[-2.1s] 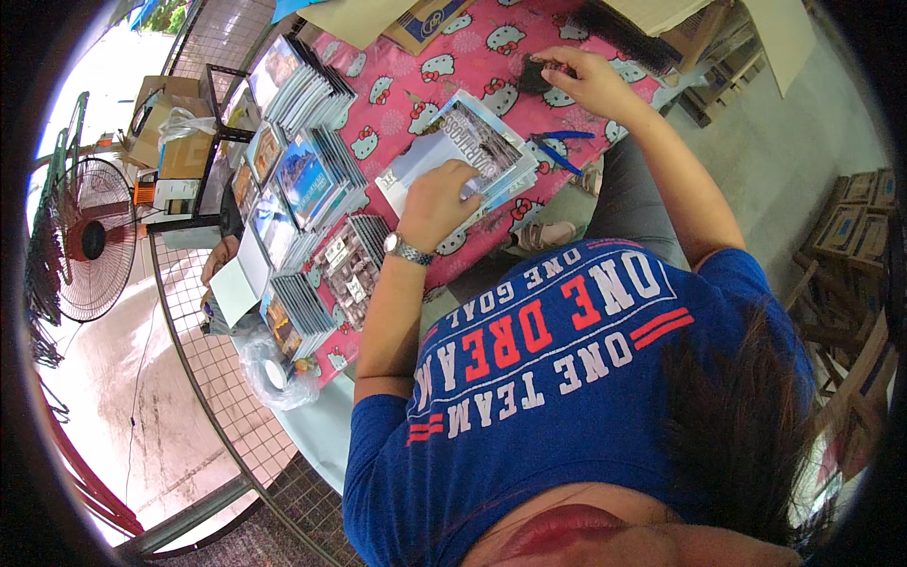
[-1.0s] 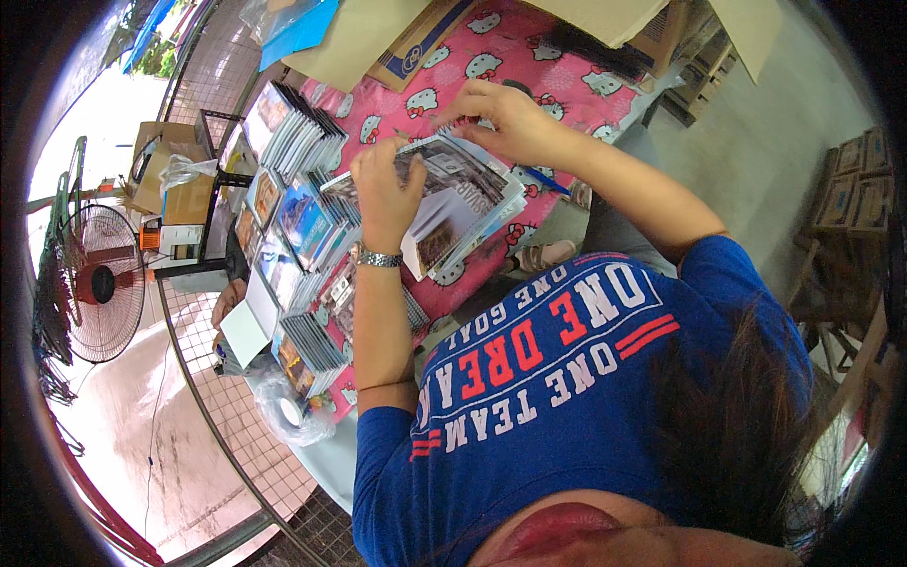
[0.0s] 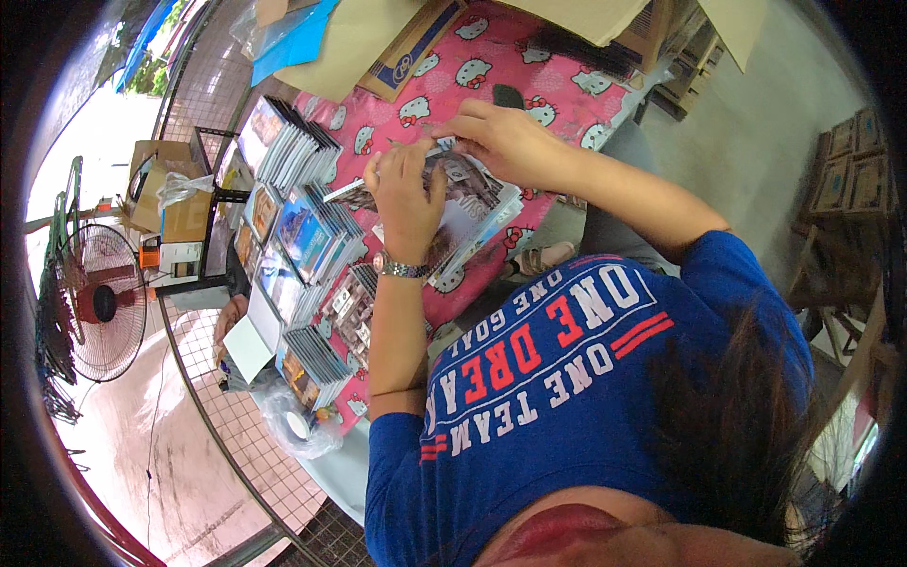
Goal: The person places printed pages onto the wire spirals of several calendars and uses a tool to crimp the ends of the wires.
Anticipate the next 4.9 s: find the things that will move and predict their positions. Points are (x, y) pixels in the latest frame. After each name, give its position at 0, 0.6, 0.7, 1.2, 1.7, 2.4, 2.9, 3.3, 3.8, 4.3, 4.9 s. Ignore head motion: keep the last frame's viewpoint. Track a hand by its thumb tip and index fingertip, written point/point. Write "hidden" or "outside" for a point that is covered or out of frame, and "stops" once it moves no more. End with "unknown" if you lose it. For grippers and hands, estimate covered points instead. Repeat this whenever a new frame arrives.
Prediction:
dark green rubber pad: (507, 96) (507, 96) (507, 96) (454, 146) (476, 144) (475, 149) (463, 156) (437, 144) (424, 145) (392, 136) (377, 158)
calendar with waterfall cover and grey collage back: (425, 177) (422, 189) (428, 186) (423, 195) (464, 185) (481, 196) (472, 195) (451, 182) (437, 178) (429, 178) (429, 178)
black wire spiral: (475, 160) (471, 175) (479, 174) (473, 177) (493, 181) (501, 183) (487, 177) (478, 170) (453, 161) (433, 159) (424, 157)
left hand: (441, 163)/(429, 148) (441, 182)/(433, 165) (445, 179)/(438, 164) (444, 192)/(412, 178) (456, 193)/(428, 175) (444, 189)/(420, 170) (448, 184)/(419, 160) (434, 186)/(409, 167) (436, 180)/(404, 163) (395, 189)/(374, 172) (387, 184)/(373, 175)
right hand: (457, 149)/(436, 128) (439, 140)/(429, 134) (464, 106)/(457, 93) (456, 153)/(429, 149) (466, 156)/(438, 161) (450, 170)/(437, 171) (450, 162)/(440, 163) (431, 152)/(407, 156) (433, 152)/(418, 150) (397, 149)/(384, 153) (375, 149)/(364, 155)

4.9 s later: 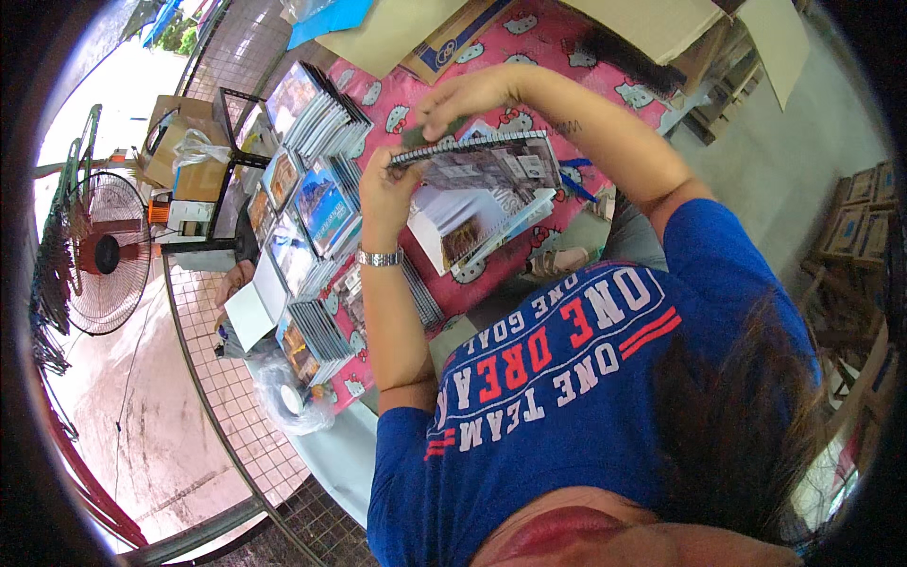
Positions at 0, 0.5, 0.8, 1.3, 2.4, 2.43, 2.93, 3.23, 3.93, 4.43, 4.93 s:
dark green rubber pad: (422, 135) (543, 111) stops
blue-handled pliers: (572, 174) (572, 174) (573, 148) (439, 190) (567, 169) stops
calendar with waterfall cover and grey collage back: (479, 163) (447, 135) (428, 147) (434, 136) (375, 296) (375, 297) (372, 291) stops
calendar with waterfall cover and grey collage back: (465, 217) (465, 217) (465, 217) (465, 217) (465, 217) (465, 217) (465, 217) (468, 195) (440, 182) stops
black wire spiral: (471, 142) (428, 109) (410, 116) (420, 118) (398, 285) (398, 285) (396, 283) (394, 293) hidden hidden hidden
black wire spiral: hidden hidden hidden hidden hidden hidden hidden (568, 51) (489, 146) (490, 163) (491, 169)
left hand: (424, 163)/(411, 152) (397, 165)/(398, 164) (399, 160)/(406, 163) (407, 177)/(408, 174) (372, 293)/(348, 281) (374, 296)/(349, 286) (371, 260)/(345, 254) (515, 228)/(511, 202) (460, 174)/(454, 158) stops
right hand: (422, 125)/(406, 130) (544, 143)/(545, 103) (568, 166)/(568, 135) (457, 202)/(434, 164) (605, 80)/(611, 68) (610, 74)/(616, 65) (609, 82)/(610, 70) (566, 53)/(560, 45) (502, 146)/(484, 136) (492, 155)/(470, 150) (499, 170)/(474, 153)

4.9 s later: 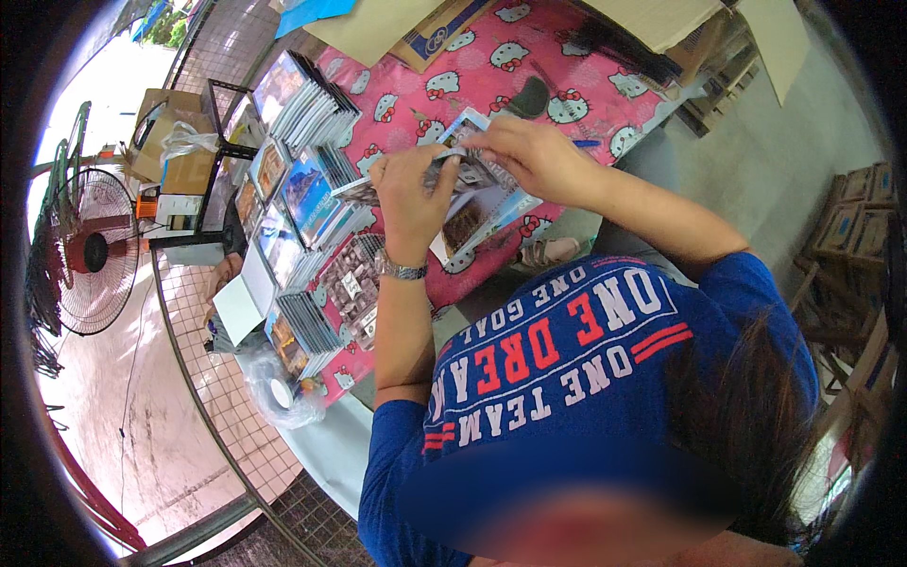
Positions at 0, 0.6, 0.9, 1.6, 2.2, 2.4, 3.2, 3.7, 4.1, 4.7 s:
dark green rubber pad: (529, 98) (529, 98) (521, 100) (486, 145) (494, 99) (521, 118) (476, 155) (466, 156) (457, 147) (451, 146)
calendar with waterfall cover and grey collage back: (425, 174) (434, 175) (431, 185) (436, 183) (439, 166) (430, 174) (422, 191) (413, 186) (413, 191) (420, 196)
black wire spiral: (482, 159) (486, 170) (492, 178) (499, 183) (487, 155) (488, 168) (487, 183) (480, 174) (471, 174) (465, 173)
left hand: (454, 165)/(443, 150) (471, 171)/(465, 151) (469, 184)/(462, 167) (471, 193)/(447, 173) (470, 168)/(440, 158) (472, 185)/(443, 166) (468, 196)/(441, 174) (472, 194)/(440, 169) (443, 190)/(415, 166) (448, 187)/(415, 168)
right hand: (490, 159)/(464, 143) (487, 151)/(466, 125) (516, 111)/(517, 88) (494, 168)/(472, 163) (477, 87)/(479, 81) (501, 105)/(503, 95) (502, 173)/(457, 161) (497, 170)/(456, 161) (470, 163)/(429, 157) (472, 141)/(413, 152)

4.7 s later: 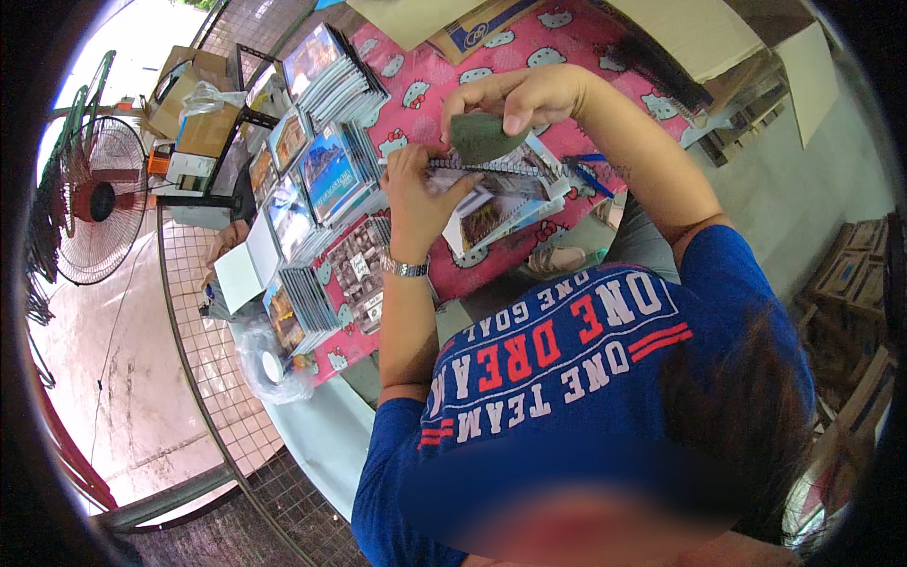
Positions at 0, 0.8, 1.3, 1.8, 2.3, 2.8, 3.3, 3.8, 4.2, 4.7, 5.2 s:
dark green rubber pad: (486, 137) (442, 138) (439, 137) (432, 135) (466, 127) (501, 120) (535, 114) stops
blue-handled pliers: (584, 169) (584, 169) (584, 169) (584, 169) (573, 175) (470, 188) (459, 212) (571, 150) (583, 162) stops
calendar with waterfall cover and grey collage back: (468, 179) (474, 179) (475, 173) (478, 164) (461, 141) (475, 137) (469, 134) (354, 277) (364, 271) stops
calendar with waterfall cover and grey collage back: (490, 207) (490, 207) (490, 207) (490, 207) (490, 207) (490, 207) (490, 207) (490, 207) (490, 207) (494, 174) (497, 174)
black wire spiral: (493, 167) (486, 164) (481, 160) (473, 145) (450, 111) (464, 114) (459, 117) (387, 263) (389, 265) (389, 265) hidden
black wire spiral: hidden hidden hidden hidden hidden hidden hidden hidden hidden (557, 71) (567, 107)
left hand: (474, 179)/(444, 155) (432, 175)/(411, 156) (439, 170)/(419, 156) (430, 163)/(415, 152) (408, 171)/(408, 167) (429, 166)/(419, 155) (421, 177)/(419, 167) (342, 321)/(336, 319) (359, 322)/(350, 322) (477, 148)/(469, 133) (496, 158)/(490, 127)
right hand: (511, 136)/(449, 138) (462, 150)/(426, 148) (455, 134)/(418, 140) (449, 137)/(438, 138) (582, 175)/(577, 146) (494, 196)/(474, 153) (459, 217)/(445, 188) (573, 158)/(571, 133) (589, 90)/(595, 77) (547, 72)/(552, 64) (568, 115)/(560, 100)

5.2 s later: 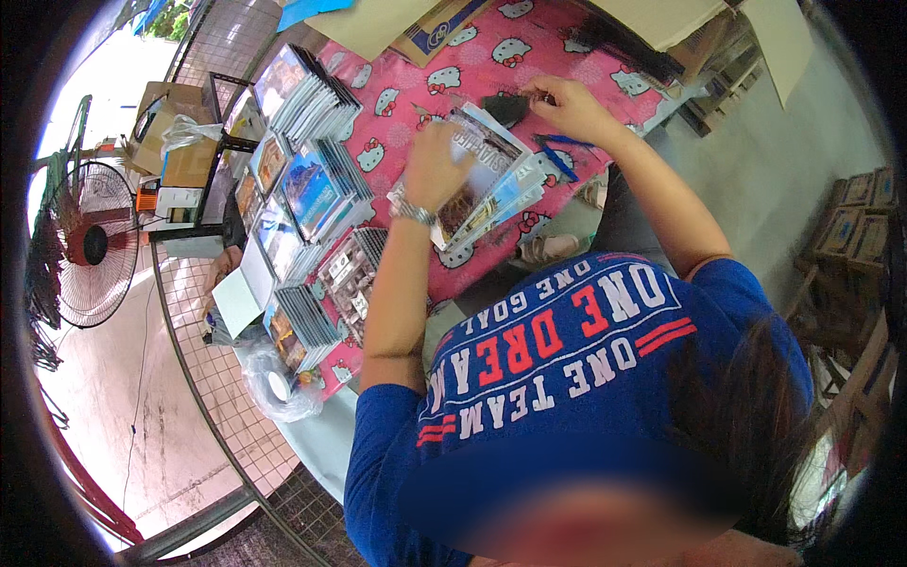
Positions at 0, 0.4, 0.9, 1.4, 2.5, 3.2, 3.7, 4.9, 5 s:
dark green rubber pad: (503, 109) (503, 109) hidden hidden (502, 108) (474, 86) (515, 131) (448, 135) (456, 134)
calendar with waterfall cover and grey collage back: (461, 177) (444, 196) (410, 163) (421, 167) (446, 163) (435, 171) (454, 166) (430, 180) (434, 180)
black wire spiral: (533, 96) (513, 108) (481, 134) (484, 149) (506, 151) (500, 176) (506, 171) (495, 160) (508, 158)
left hand: (468, 157)/(458, 128) (470, 234)/(474, 211) (463, 154)/(450, 139) (462, 160)/(453, 145) (474, 162)/(471, 145) (461, 192)/(437, 174) (485, 183)/(460, 159) (446, 176)/(418, 154) (448, 175)/(420, 154)
right hand: (534, 104)/(525, 91) (527, 118)/(501, 101) (496, 136)/(477, 123) (491, 144)/(468, 134) (500, 107)/(494, 91) (464, 99)/(458, 101) (491, 140)/(475, 151) (445, 147)/(439, 144) (437, 121)/(431, 138)

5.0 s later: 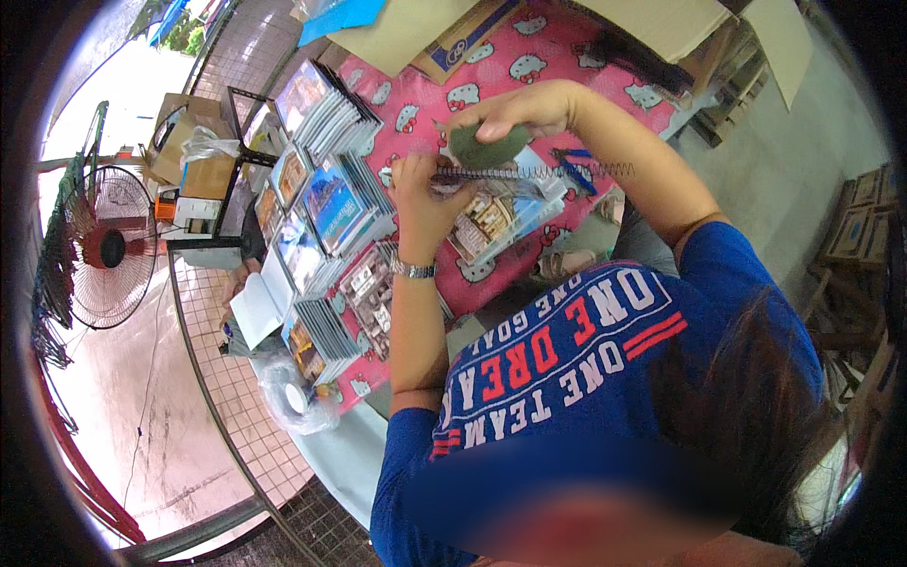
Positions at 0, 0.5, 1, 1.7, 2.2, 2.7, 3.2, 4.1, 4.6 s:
dark green rubber pad: (488, 145) (470, 140) (454, 135) (529, 114) (561, 107) stops
blue-handled pliers: (572, 164) (572, 164) (572, 164) (572, 164) (591, 160) (488, 198) (492, 204) (574, 177) (577, 173)
calendar with waterfall cover and grey collage back: (475, 183) (495, 172) (485, 177) (500, 143) (492, 135) (495, 131) (485, 137) (385, 301) (377, 303)
black wire spiral: (531, 172) (527, 156) (496, 158) (477, 122) (458, 113) (467, 119) (461, 123) (413, 288) (400, 290)
left hand: (473, 189)/(446, 167) (484, 174)/(454, 156) (440, 180)/(420, 163) (434, 157)/(426, 145) (435, 167)/(425, 158) (441, 194)/(433, 163) (439, 191)/(430, 171) (367, 272)/(351, 247) (370, 310)/(348, 301)
right hand: (467, 133)/(460, 151) (482, 159)/(472, 149) (439, 141)/(448, 147) (507, 100)/(518, 88) (587, 172)/(595, 138) (513, 224)/(490, 171) (510, 205)/(488, 202) (573, 153)/(562, 125) (597, 68)/(603, 58)

